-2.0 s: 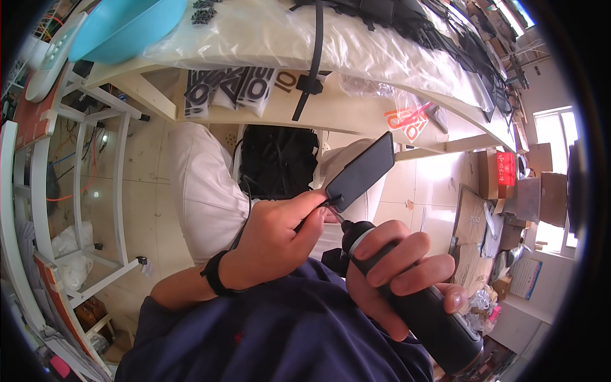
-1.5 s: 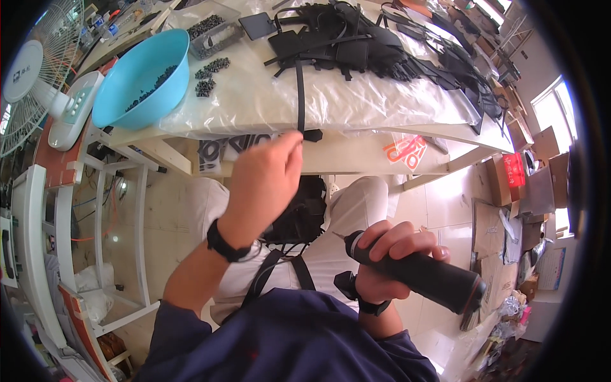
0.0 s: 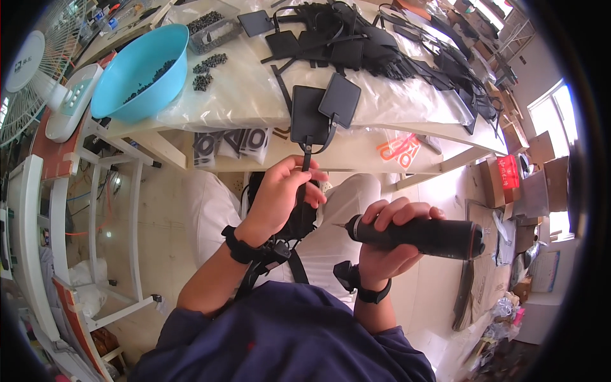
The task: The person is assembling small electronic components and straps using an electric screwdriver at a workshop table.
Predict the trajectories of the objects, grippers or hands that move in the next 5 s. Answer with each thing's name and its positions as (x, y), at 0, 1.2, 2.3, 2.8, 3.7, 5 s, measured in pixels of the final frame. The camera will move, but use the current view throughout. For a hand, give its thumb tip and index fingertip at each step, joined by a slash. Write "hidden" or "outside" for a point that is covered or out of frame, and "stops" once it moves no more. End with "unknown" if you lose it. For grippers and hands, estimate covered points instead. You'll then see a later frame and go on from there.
black electric screwdriver: (415, 235) (457, 228) (419, 294) (414, 297) hidden (412, 293)
pair of black luggage tags with straps: (324, 108) (324, 149) (323, 180) (327, 183) (325, 183) (331, 187)
left hand: (306, 168)/(316, 165) (340, 189)/(349, 191) (343, 223)/(349, 220) (341, 226)/(349, 221) (338, 227)/(345, 224) (338, 231)/(345, 228)
right hand: (411, 260)/(440, 201) (475, 265)/(496, 193) (387, 342)/(461, 293) (391, 341)/(457, 297) unknown

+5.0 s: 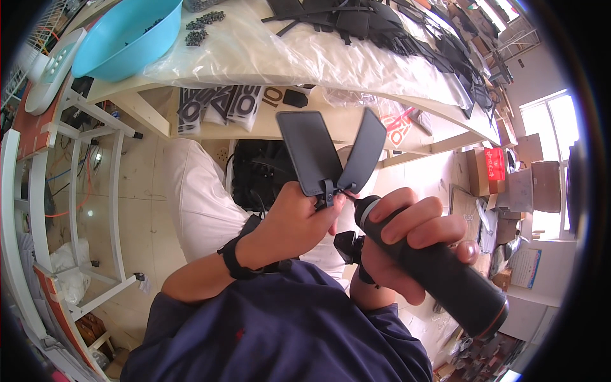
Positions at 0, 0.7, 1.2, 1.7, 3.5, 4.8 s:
black electric screwdriver: (432, 265) (438, 262) (432, 251) (430, 256) (430, 264) (434, 253)
pair of black luggage tags with straps: (331, 153) (342, 179) (332, 179) (316, 180) (320, 187) (322, 197)
left hand: (338, 200)/(345, 198) (338, 206)/(349, 197) (337, 216)/(350, 216) (332, 208)/(343, 210) (319, 239)/(327, 237) (325, 249)/(327, 248)
right hand: (410, 315)/(474, 259) (414, 326)/(484, 248) (412, 317)/(477, 233) (412, 318)/(473, 240) (431, 325)/(475, 245) (448, 300)/(472, 222)

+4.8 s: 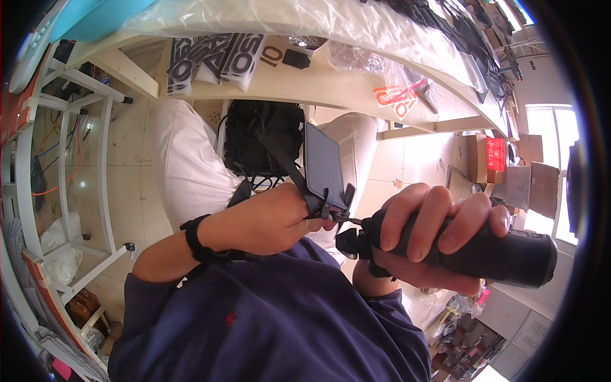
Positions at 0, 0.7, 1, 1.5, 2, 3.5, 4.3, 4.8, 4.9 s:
black electric screwdriver: (458, 248) (471, 206) (464, 193) (466, 205) (459, 231) (401, 320) stops
pair of black luggage tags with straps: (325, 165) (285, 144) (269, 133) (307, 153) (311, 150) (344, 209) (348, 211) (353, 214) (347, 211)
left hand: (325, 225)/(327, 224) (302, 168)/(292, 183) (285, 155)/(288, 160) (303, 202)/(300, 197) (309, 199)/(304, 206) (321, 263)/(285, 254) stops
right hand: (466, 304)/(504, 219) (490, 279)/(523, 175) (486, 261)/(512, 154) (485, 279)/(530, 166) (461, 310)/(523, 199) outside outside outside/(487, 379) (485, 374)/(523, 330)

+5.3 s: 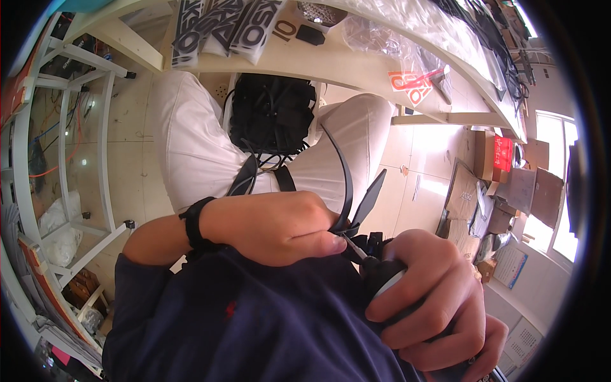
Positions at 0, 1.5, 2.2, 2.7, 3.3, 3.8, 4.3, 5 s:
black electric screwdriver: (422, 321) (422, 319) (430, 319) (433, 311) (487, 231) (477, 202) (464, 178) (458, 186)
pair of black luggage tags with straps: (368, 200) (362, 210) (363, 208) (356, 196) (294, 77) hidden hidden hidden
left hand: (340, 249)/(302, 244) (339, 243)/(303, 247) (333, 244)/(319, 249) (332, 229)/(313, 237) (289, 113)/(300, 121) (306, 95)/(305, 94) outside outside
right hand: outside outside outside (427, 363)/(471, 348) (481, 277)/(510, 211) (472, 229)/(472, 176) (457, 200)/(456, 153) (448, 208)/(449, 157)

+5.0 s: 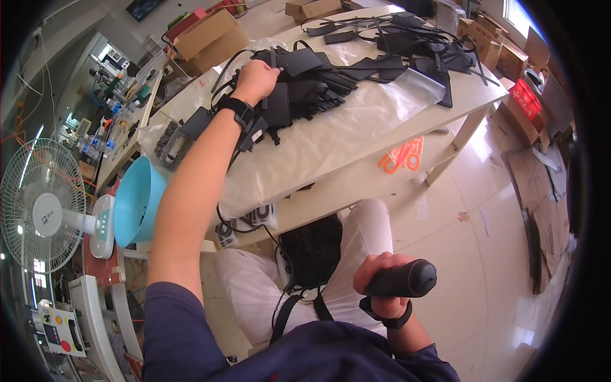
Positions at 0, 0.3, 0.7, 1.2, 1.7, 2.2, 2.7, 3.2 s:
black electric screwdriver: (401, 280) (413, 287) (388, 314) (357, 298) (391, 319) (382, 329) (349, 356) (306, 381)
black luggage tag with strap: (300, 63) (275, 101) (294, 185) (314, 236) (329, 290) (341, 274) (333, 278) (332, 280)
black luggage tag with strap: hidden hidden (252, 155) (255, 155) (258, 171) (270, 181) (270, 192) (270, 196)
left hand: (276, 71)/(269, 77) (250, 70)/(254, 73) (256, 211)/(263, 191) (295, 232)/(304, 237) (307, 272)/(321, 263) (319, 300)/(331, 269) (320, 307)/(329, 279) (317, 308)/(329, 282)
right hand: (388, 307)/(384, 261) (403, 314)/(398, 268) (376, 341)/(374, 280) (363, 318)/(347, 271) (410, 363)/(413, 271) (407, 379)/(422, 297) outside/(371, 347) outside

